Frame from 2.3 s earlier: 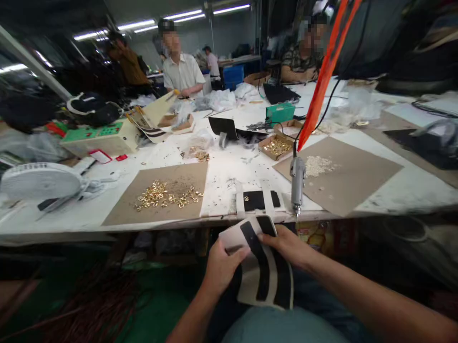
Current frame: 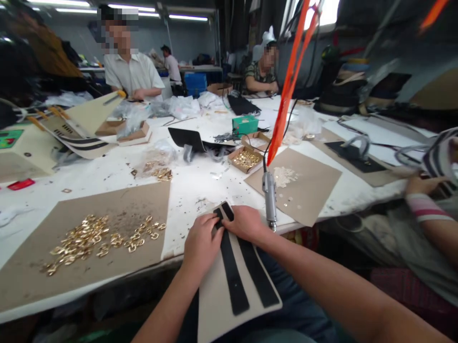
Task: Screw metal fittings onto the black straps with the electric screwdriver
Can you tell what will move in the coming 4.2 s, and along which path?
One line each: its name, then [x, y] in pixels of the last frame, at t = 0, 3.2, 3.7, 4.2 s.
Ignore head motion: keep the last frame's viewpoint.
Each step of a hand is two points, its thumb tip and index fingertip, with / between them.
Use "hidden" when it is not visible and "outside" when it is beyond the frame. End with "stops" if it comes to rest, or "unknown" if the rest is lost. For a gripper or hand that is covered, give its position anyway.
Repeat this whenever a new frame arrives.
beige and black bag panel with straps and wrapped handle: [233, 272] [224, 246] [231, 257] [239, 269]
grey electric screwdriver: [270, 197] hidden hidden [253, 184]
left hand: [222, 226]/[221, 218] [229, 243]/[221, 229] unknown

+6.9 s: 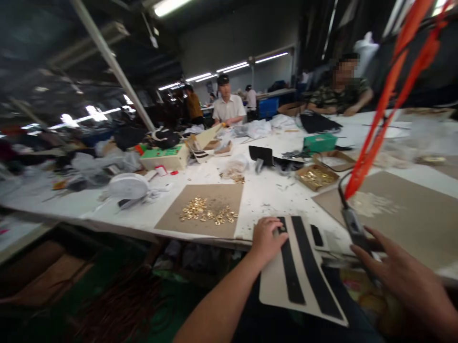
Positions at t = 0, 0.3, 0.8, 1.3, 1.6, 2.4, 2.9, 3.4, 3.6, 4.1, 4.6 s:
beige and black bag panel with straps and wrapped handle: [299, 267] [299, 264] [286, 208] [249, 288] [256, 290] [270, 304] [275, 305] [278, 299] [280, 296] [303, 308] [297, 271]
grey electric screwdriver: [358, 238] [392, 247] stops
gold metal fitting: hidden hidden hidden hidden [234, 215] [283, 225] [287, 224] [287, 223] [286, 223] [286, 222] hidden
left hand: [288, 236]/[286, 227] [288, 234]/[286, 223] [247, 247]/[244, 238] [226, 267]/[230, 267] [231, 271]/[234, 270] [238, 274]/[242, 273] [244, 272]/[241, 265] unknown
right hand: [357, 247]/[367, 232] [338, 276]/[323, 255] [292, 229]/[295, 233] [237, 236]/[234, 230] [235, 217]/[237, 216] [286, 229]/[281, 228] [288, 226]/[287, 226] [288, 227]/[285, 228] [289, 226]/[285, 221] [295, 259]/[291, 262] [292, 225]/[294, 228]

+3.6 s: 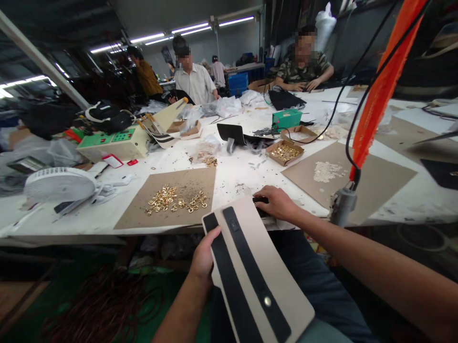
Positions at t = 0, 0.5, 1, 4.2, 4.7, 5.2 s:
beige and black bag panel with straps and wrapped handle: [252, 269] [272, 272] [266, 242] hidden hidden [263, 213]
left hand: [223, 228]/[234, 228] [255, 238]/[256, 235] [251, 204]/[250, 205] unknown
right hand: [258, 202]/[254, 198] [264, 232]/[261, 235] [261, 201]/[263, 203] [328, 171]/[327, 173] [328, 170]/[332, 172] [343, 165]/[347, 169]

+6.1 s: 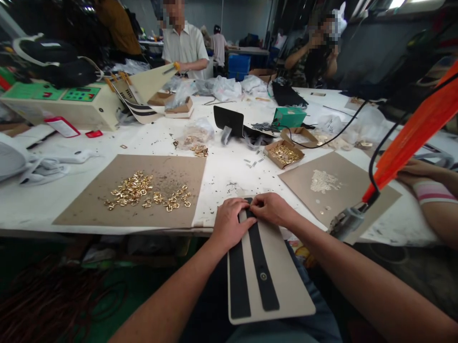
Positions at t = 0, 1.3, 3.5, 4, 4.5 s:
grey electric screwdriver: [347, 223] [345, 224] [265, 174] [270, 171] [277, 168]
right hand: [253, 209]/[253, 211] [336, 234]/[332, 234] [247, 181]/[249, 173] unknown

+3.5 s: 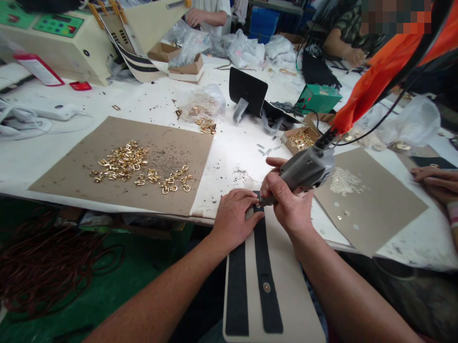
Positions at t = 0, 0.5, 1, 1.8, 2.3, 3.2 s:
beige and black bag panel with straps and wrapped handle: [266, 272] [267, 274] [266, 264] [265, 259] [241, 241] [379, 319]
grey electric screwdriver: [301, 171] [305, 167] [311, 162] [349, 243] [362, 238] [362, 238]
left hand: [263, 215]/[260, 204] [263, 214]/[261, 204] [262, 213]/[260, 204] [255, 222]/[253, 212] unknown

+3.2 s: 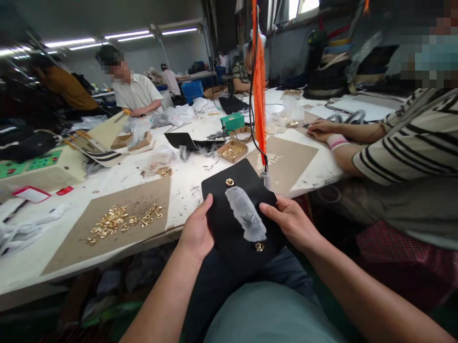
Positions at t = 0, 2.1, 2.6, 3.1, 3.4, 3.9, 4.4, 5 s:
black bag panel with wrapped handle: [180, 141] [160, 131] [154, 267] [198, 261] [198, 260] [203, 259] stops
gold metal fitting: hidden hidden hidden [156, 212] [182, 196] [206, 203] stops
left hand: [212, 194]/[223, 191] [172, 210]/[183, 209] unknown
right hand: [263, 207]/[254, 202] [161, 119]/[169, 121] [151, 226]/[158, 223] [161, 214]/[159, 214] [182, 196]/[186, 196] [208, 206]/[211, 204] stops

